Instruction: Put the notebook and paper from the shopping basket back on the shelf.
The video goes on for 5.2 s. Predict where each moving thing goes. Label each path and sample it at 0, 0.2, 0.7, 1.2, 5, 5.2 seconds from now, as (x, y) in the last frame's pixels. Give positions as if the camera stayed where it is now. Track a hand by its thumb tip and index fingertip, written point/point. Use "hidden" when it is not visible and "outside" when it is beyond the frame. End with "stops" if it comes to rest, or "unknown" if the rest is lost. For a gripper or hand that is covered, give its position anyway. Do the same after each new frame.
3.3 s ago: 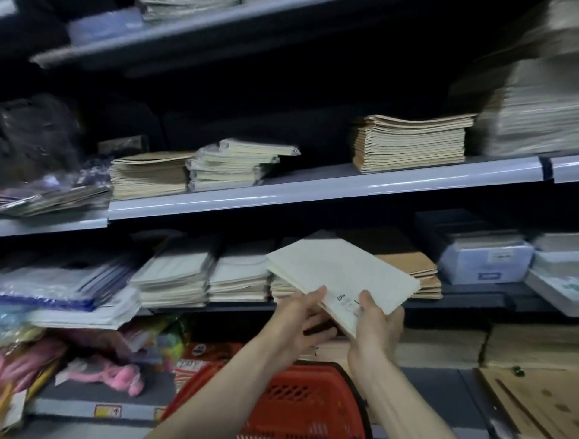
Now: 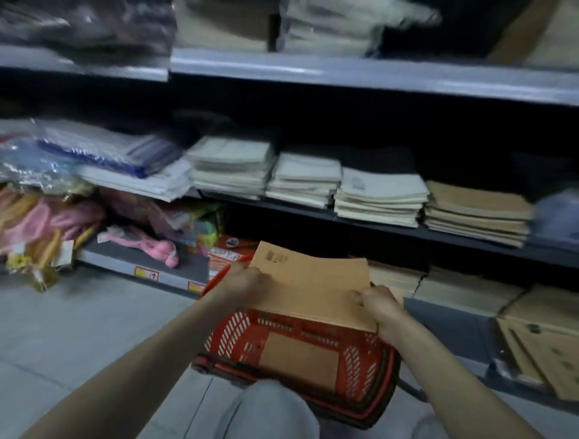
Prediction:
brown kraft notebook: (311, 286) (338, 263) (539, 207) (496, 194) (478, 182) (478, 182)
brown kraft notebook: (299, 361) (299, 361) hidden hidden (427, 213) (505, 194)
left hand: (266, 277)/(265, 276) (283, 253)/(276, 256) (509, 219)/(502, 222) (451, 194)/(451, 202) (362, 226)/(358, 232) (416, 199)/(412, 199)
right hand: (350, 290)/(345, 293) (391, 268)/(387, 263) (534, 256)/(537, 245) (528, 209)/(527, 208) (452, 241)/(455, 228) (541, 227)/(523, 217)

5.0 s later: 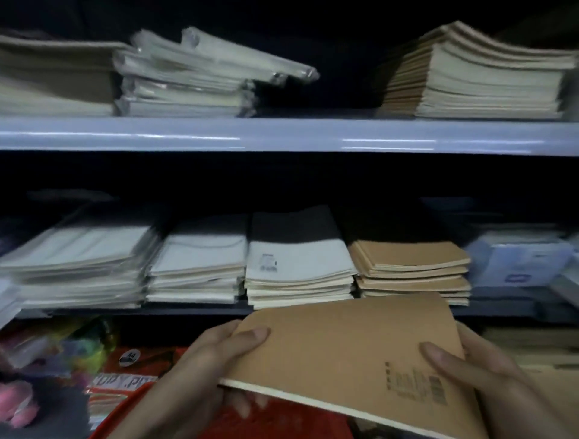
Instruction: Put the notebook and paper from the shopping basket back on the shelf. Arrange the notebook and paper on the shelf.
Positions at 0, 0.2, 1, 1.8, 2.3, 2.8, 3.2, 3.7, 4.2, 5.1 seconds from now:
brown kraft notebook: (357, 360) (429, 312) (414, 242) (405, 242) (400, 242) (360, 254) stops
tall stack of wrapped white notebooks: (86, 261) (86, 261) (86, 261) (86, 261) (86, 261) (86, 261) (102, 259) (94, 260) (106, 258) (106, 253)
left hand: (277, 342)/(276, 344) (340, 295)/(337, 288) (405, 265)/(393, 249) (388, 262)/(378, 273) (348, 260)/(349, 240) outside outside/(43, 243) outside/(24, 284) (1, 251)/(43, 265) outside/(31, 254)
right hand: (406, 362)/(400, 319) (515, 321)/(475, 291) (468, 266)/(466, 254) (455, 260)/(464, 256) (448, 255)/(459, 245) (113, 309)/(112, 284) (70, 257)/(143, 220) (78, 273)/(130, 253) (73, 300)/(136, 273) (97, 279)/(119, 275)

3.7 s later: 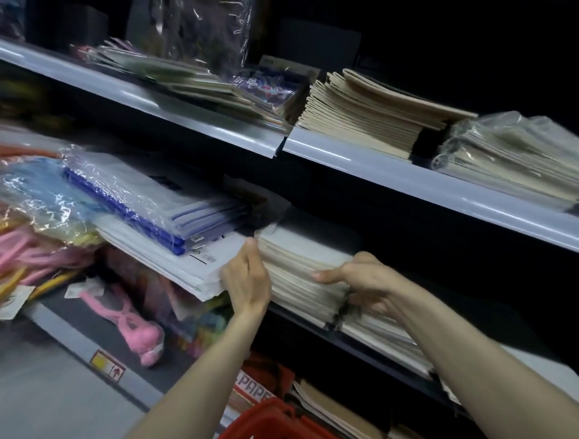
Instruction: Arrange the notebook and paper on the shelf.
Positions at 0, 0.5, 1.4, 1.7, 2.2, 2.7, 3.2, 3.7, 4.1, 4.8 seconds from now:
small stack of white notebooks: (385, 333) (385, 333) (385, 333) (385, 333) (405, 313) (403, 316) (399, 312) (398, 305) (393, 302) (396, 299)
left hand: (245, 237)/(255, 266) (251, 231)/(264, 253) (253, 229)/(267, 242) (352, 327)/(354, 314) (394, 342)/(358, 311) (387, 311)/(352, 292) (385, 336)/(347, 288) (384, 322)/(352, 282) (383, 320)/(346, 278) (430, 366)/(415, 337)
right hand: (309, 280)/(337, 275) (306, 305)/(330, 295) (326, 294)/(334, 296) (479, 308)/(474, 300) (427, 332)/(448, 303) (416, 345)/(437, 296) (410, 364)/(427, 293) (411, 349)/(438, 295) (408, 352)/(435, 308) outside

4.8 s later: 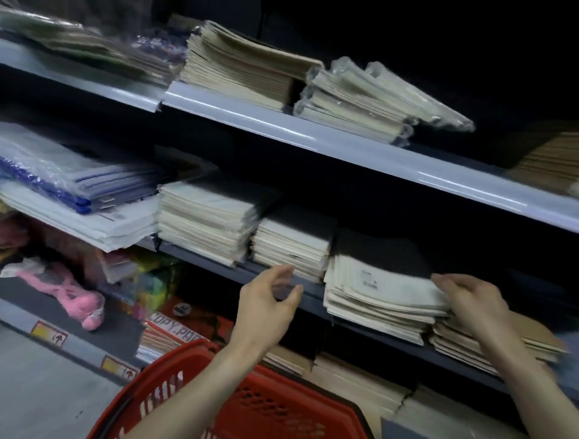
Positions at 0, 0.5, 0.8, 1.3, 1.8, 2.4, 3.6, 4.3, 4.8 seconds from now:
white notebook with barcode: (387, 274) (388, 268) (401, 275) (401, 271) (390, 270) (391, 272) (388, 267) (378, 264) (378, 264)
brown kraft notebook: (525, 326) (525, 326) (525, 326) (525, 326) (525, 326) (525, 326) (525, 326) (525, 326) (529, 311)
stack of white barcode notebooks: (382, 310) (371, 307) (378, 310) (374, 307) (370, 306) (374, 309) (375, 302) stops
left hand: (301, 285)/(294, 265) (358, 299)/(341, 289) (350, 299)/(343, 273) (356, 300)/(345, 268) (358, 302)/(335, 262) (360, 296)/(353, 287) (358, 317)/(356, 297) (462, 387)/(442, 333) (506, 359)/(465, 304)
right hand: (434, 272)/(431, 278) (399, 286)/(414, 276) (421, 283)/(436, 278) (413, 304)/(430, 282) (414, 325)/(431, 299) (405, 316)/(428, 301) (394, 329)/(428, 294) outside (517, 338)/(535, 335)

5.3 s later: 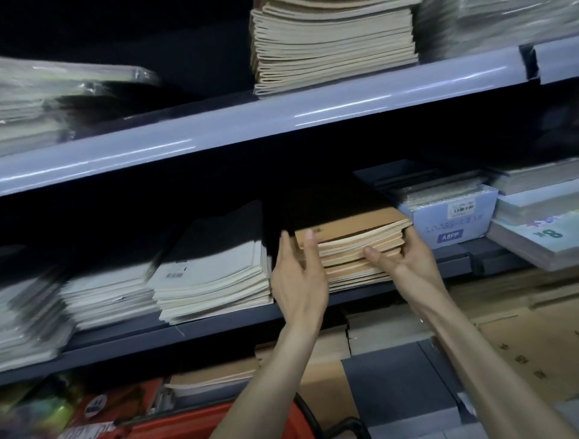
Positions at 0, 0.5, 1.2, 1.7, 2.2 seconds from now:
brown kraft notebook: (346, 217) (339, 224) (336, 231) (328, 229) (295, 236)
stack of brown kraft notebooks: (351, 256) (349, 260) (349, 265) (344, 265) (306, 277)
left hand: (308, 233)/(287, 227) (285, 242)/(279, 229) (268, 247)/(281, 232) (271, 254)/(275, 236) (186, 315)/(194, 296)
right hand: (361, 254)/(373, 229) (367, 261)/(383, 220) (370, 256)/(383, 220) (358, 269)/(382, 219) (259, 306)/(265, 269)

